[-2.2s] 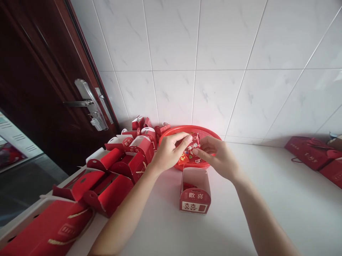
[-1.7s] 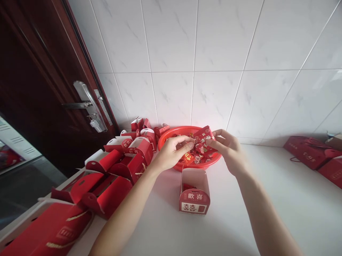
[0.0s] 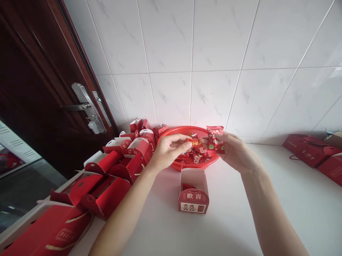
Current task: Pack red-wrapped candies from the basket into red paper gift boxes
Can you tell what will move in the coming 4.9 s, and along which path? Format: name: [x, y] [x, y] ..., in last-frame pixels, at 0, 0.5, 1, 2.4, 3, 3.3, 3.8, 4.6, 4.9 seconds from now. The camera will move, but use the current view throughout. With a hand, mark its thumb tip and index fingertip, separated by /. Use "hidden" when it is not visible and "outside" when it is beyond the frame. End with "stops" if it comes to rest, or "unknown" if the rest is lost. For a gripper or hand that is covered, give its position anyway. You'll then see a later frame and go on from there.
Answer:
red gift box with white label: [193, 193] [193, 193] [193, 193] [202, 197] [211, 198] [211, 198] [209, 199] [211, 199] [213, 199]
handful of red-wrapped candies: [214, 139] [209, 145] [197, 150] [205, 194] [205, 194] hidden hidden hidden hidden
small red and gold candy: [193, 142] [190, 165] [187, 187] hidden hidden hidden hidden hidden hidden
left hand: [192, 144]/[192, 142] [193, 156]/[195, 154] [191, 150]/[191, 153] [189, 173]/[199, 173] [200, 192]/[213, 170] [200, 189]/[198, 193] [202, 195]/[206, 191] [211, 196]/[206, 185] [211, 211]/[212, 185]
right hand: [213, 134]/[208, 135] [209, 141]/[201, 139] [199, 155]/[199, 152] [215, 177]/[207, 178] [227, 193]/[218, 177] [223, 188]/[217, 173] [216, 190]/[211, 176] [217, 192]/[218, 195] [219, 196]/[213, 190]

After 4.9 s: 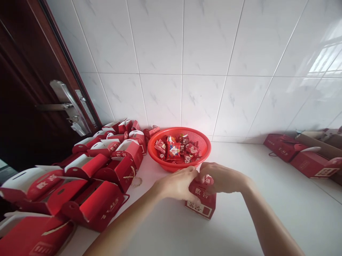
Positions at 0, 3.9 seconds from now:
red gift box with gold emblem and cord handles: [95, 205] [100, 213]
left hand: [200, 209]/[201, 184] [90, 203]/[87, 199]
right hand: [208, 193]/[202, 188] [174, 206]/[164, 208]

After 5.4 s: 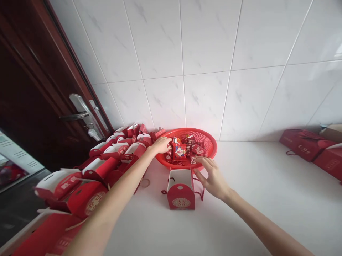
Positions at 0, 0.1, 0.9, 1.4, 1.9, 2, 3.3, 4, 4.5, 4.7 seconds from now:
white candy packet with red characters: hidden hidden [179, 144] [177, 155] stops
left hand: [166, 149]/[173, 142] [165, 153]/[172, 147] [180, 142]/[176, 147] [175, 150]/[176, 153] [172, 145]/[173, 145] [173, 143]/[173, 144] [190, 144]/[192, 140] [182, 126]/[179, 127] [192, 139]/[194, 138] [188, 137]/[193, 138]
right hand: [195, 169]/[193, 164] [194, 170]/[192, 164] [194, 153]/[194, 160] [197, 143]/[196, 143] [196, 140]/[195, 141] [196, 140]/[195, 141] [205, 128]/[206, 132] [203, 129]/[205, 132] [198, 131]/[200, 131] [199, 131]/[204, 131]

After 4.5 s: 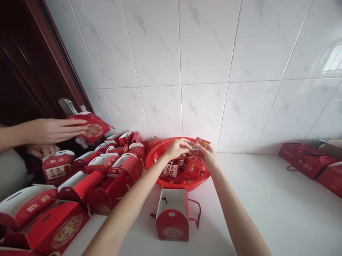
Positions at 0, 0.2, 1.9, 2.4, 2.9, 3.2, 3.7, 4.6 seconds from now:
left hand: [189, 151]/[191, 151] [184, 149]/[190, 150] [173, 161]/[179, 159] [174, 166]/[172, 163] unknown

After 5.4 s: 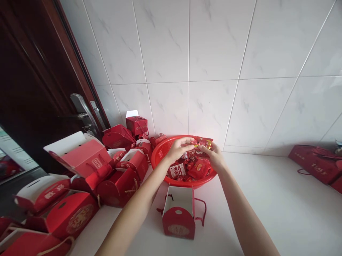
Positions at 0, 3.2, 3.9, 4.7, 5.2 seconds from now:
handful of red and gold candy packets: [203, 145] [190, 169] [191, 165] [194, 160] [194, 161]
left hand: [195, 147]/[194, 140] outside [178, 166]/[173, 174] [180, 165]/[180, 166] [179, 162]/[174, 157]
right hand: [198, 145]/[200, 143] [179, 183]/[186, 172] [183, 178]/[185, 161] [187, 169]/[190, 155] [188, 169]/[189, 155]

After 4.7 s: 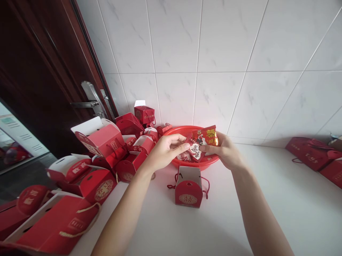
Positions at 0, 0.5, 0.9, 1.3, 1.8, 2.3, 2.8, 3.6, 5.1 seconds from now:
red gift box with gold emblem and cord handles: [189, 188] [189, 188] [189, 188] [189, 189] [190, 192] [192, 194] [191, 191] [191, 190] [189, 192]
handful of red and gold candy packets: [204, 141] [205, 141] [202, 149] [194, 158] [196, 153] [194, 168] [192, 187] [192, 187] hidden
left hand: [192, 144]/[191, 147] [192, 142]/[186, 139] [186, 153]/[183, 158] [183, 177]/[177, 178] unknown
right hand: [199, 147]/[199, 138] [200, 147]/[199, 138] [197, 157]/[199, 147] [194, 167]/[199, 159] [192, 160]/[198, 158] [195, 179]/[191, 169] [197, 179]/[185, 168] [201, 185]/[191, 165] [195, 184]/[191, 181]

